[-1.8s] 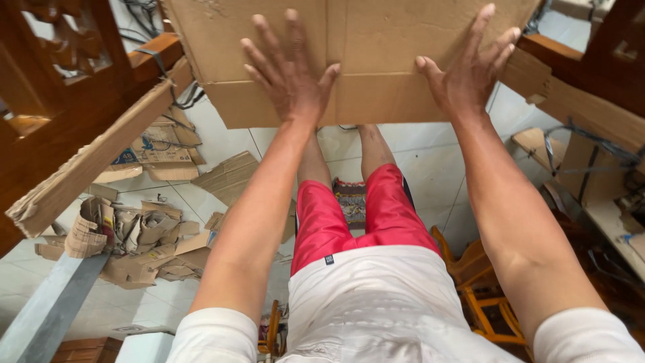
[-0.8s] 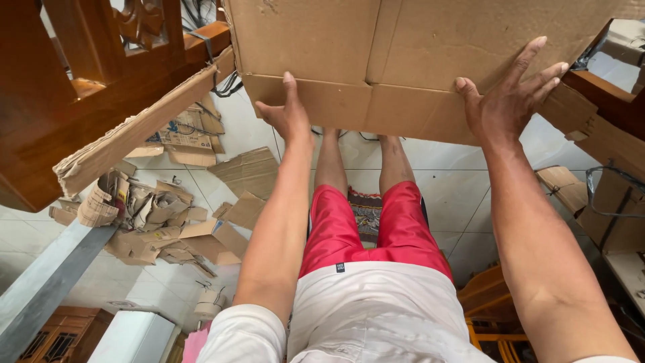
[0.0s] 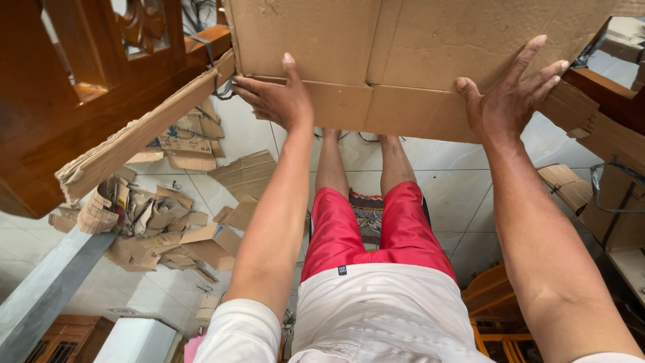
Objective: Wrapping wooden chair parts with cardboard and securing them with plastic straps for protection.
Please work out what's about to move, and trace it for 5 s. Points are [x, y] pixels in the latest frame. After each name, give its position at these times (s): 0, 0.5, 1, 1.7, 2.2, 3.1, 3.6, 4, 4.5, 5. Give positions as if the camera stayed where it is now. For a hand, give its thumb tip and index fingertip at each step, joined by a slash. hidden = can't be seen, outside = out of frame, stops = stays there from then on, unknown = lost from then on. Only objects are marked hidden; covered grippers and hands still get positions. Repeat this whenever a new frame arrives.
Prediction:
carved wooden armchair: [131, 89] [131, 89] [131, 89] outside outside outside outside outside outside [408, 52]
folded rectangular cardboard sheet: [398, 55] [394, 56] [416, 9] [404, 20] stops
left hand: [290, 55]/[238, 77] [401, 38]/outside [339, 58]/[302, 4] [1, 75]/outside [32, 58]/outside [68, 88]/[14, 97] [95, 168]/outside [299, 247]/[289, 230] [366, 300]/[362, 281] [340, 352]/[338, 331]
right hand: [455, 77]/[544, 44] [452, 77]/[542, 45] [474, 79]/[541, 36] outside outside unknown

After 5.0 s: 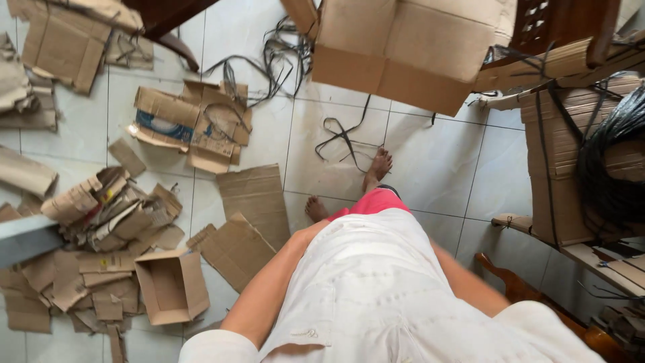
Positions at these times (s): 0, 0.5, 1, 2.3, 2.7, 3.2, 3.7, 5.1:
carved wooden armchair: [423, 30] [423, 30] [423, 30] [423, 30] [423, 30] [423, 30] [423, 30] outside
folded rectangular cardboard sheet: [403, 42] [403, 42] [403, 42] [403, 42] [403, 42] [403, 42] [395, 50] outside
left hand: [343, 238]/[339, 236] [277, 255]/[277, 254] [305, 232]/[302, 225] [321, 177]/[318, 178] [316, 144]/[312, 150] [313, 63]/[311, 71] [369, 62]/[359, 67] outside
right hand: [443, 218]/[444, 222] [386, 219]/[387, 216] [392, 227]/[396, 221] [450, 182]/[451, 178] [452, 141]/[457, 139] [435, 81]/[435, 84] [419, 79]/[416, 90] outside

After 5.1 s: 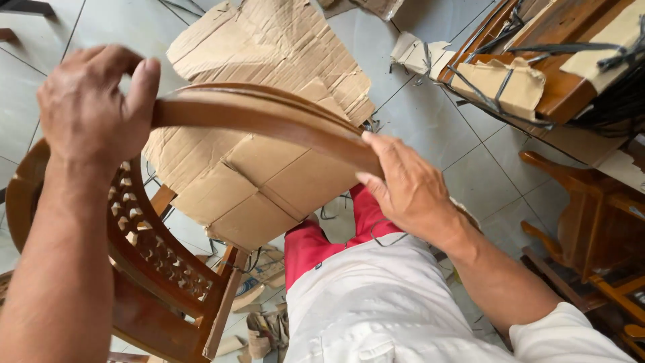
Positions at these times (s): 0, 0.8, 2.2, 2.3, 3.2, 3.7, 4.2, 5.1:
carved wooden armchair: [222, 171] [222, 116] [249, 117] [251, 118] [260, 132] [250, 130] [228, 125] [216, 133]
wrinkled rounded cardboard sheet: [262, 66] [236, 76] [250, 80] [264, 74] [264, 74] [264, 74] [264, 74] [254, 62]
long black plastic strap: hidden hidden hidden hidden [373, 128] [359, 53] [284, 13] [250, 43]
left hand: [151, 59]/[143, 68] [149, 69]/[144, 64] [151, 71]/[144, 62] [150, 72]/[149, 63] [146, 76]/[144, 71] [150, 79]/[148, 71] [152, 71]/[146, 65] [159, 52]/[167, 54]
right hand: [362, 175]/[368, 135] [261, 85]/[278, 81] [284, 64]/[278, 63] [317, 16]/[312, 33] [354, 129]/[359, 128] [354, 48]/[353, 54] outside/[285, 2] [189, 49]/[202, 53]

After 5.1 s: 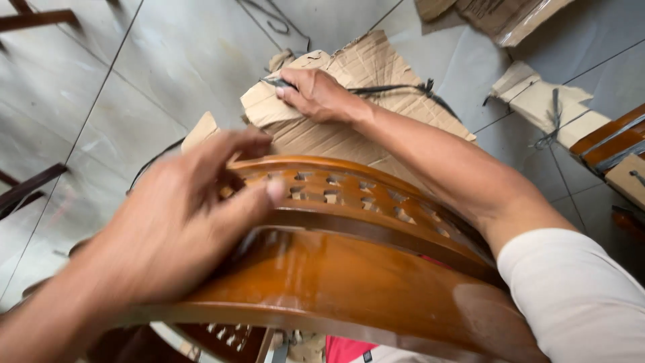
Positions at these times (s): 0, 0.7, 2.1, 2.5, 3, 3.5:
wrinkled rounded cardboard sheet: [348, 106] [340, 114] [334, 118] [328, 120] [307, 120] [310, 130]
long black plastic strap: [353, 91] [315, 72] [333, 99] [322, 101] [277, 99] [243, 111]
left hand: [279, 180]/[271, 141] [252, 62]/[252, 73] [245, 75]/[235, 90] [230, 83]/[222, 95] [228, 91]/[220, 102] [203, 116]/[198, 136]
right hand: [277, 91]/[291, 96] [366, 90]/[366, 96] [440, 132]/[445, 142] [433, 153]/[439, 160] [315, 126]/[313, 107] [311, 118]/[324, 106]

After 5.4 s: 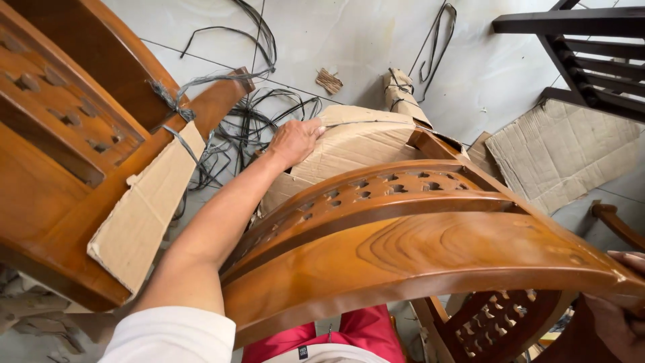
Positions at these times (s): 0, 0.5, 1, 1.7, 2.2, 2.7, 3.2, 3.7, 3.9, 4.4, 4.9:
carved wooden armchair: [403, 227] [420, 230] [373, 207] stops
folded rectangular cardboard sheet: [282, 192] [282, 192] [282, 192] [282, 192] [282, 192] [282, 192] [282, 192] [282, 192] [391, 259] [388, 272] [388, 272]
wrinkled rounded cardboard sheet: [358, 141] [358, 141] [358, 141] [373, 157] [372, 152] [378, 160] [383, 142] [437, 198] stops
long black plastic strap: [348, 123] [362, 123] [362, 131] [326, 144] [274, 187] [264, 223] [269, 234] [273, 244] [274, 253] [303, 280] [378, 325]
left hand: [322, 130]/[315, 138] [335, 124]/[321, 133] [343, 138]/[335, 142] [316, 147]/[311, 154] [252, 203]/[250, 208] [257, 235]/[256, 240] [262, 224]/[256, 229] [271, 243]/[274, 242] [282, 253]/[286, 256] [323, 303]/[326, 311] [352, 349]/[342, 352]
right hand: [588, 285]/[618, 252] [636, 293]/[636, 272] [631, 285]/[627, 273] [355, 151]/[370, 133] [360, 147]/[370, 129] [345, 152]/[356, 131] [352, 150]/[367, 123] [330, 269]/[324, 248] [314, 268]/[299, 255] [309, 282]/[305, 283] [390, 298]/[390, 304]

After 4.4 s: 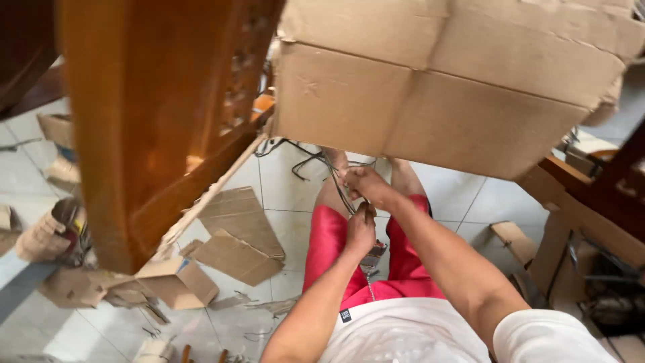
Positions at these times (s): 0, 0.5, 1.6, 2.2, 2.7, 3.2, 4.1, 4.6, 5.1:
long black plastic strap: [338, 182] [444, 218] [502, 271] [531, 251] [591, 245] outside [637, 234] outside outside
left hand: [368, 210]/[374, 219] [413, 248]/[400, 255] [553, 327]/[530, 333] [572, 354]/[554, 356] [641, 362]/outside outside outside outside unknown
right hand: [344, 178]/[340, 182] [455, 185]/[457, 191] [498, 207]/[494, 200] [510, 198]/[499, 185] [555, 195]/[546, 187] [596, 195]/[576, 184] [617, 147]/[608, 142] outside/[623, 125] outside

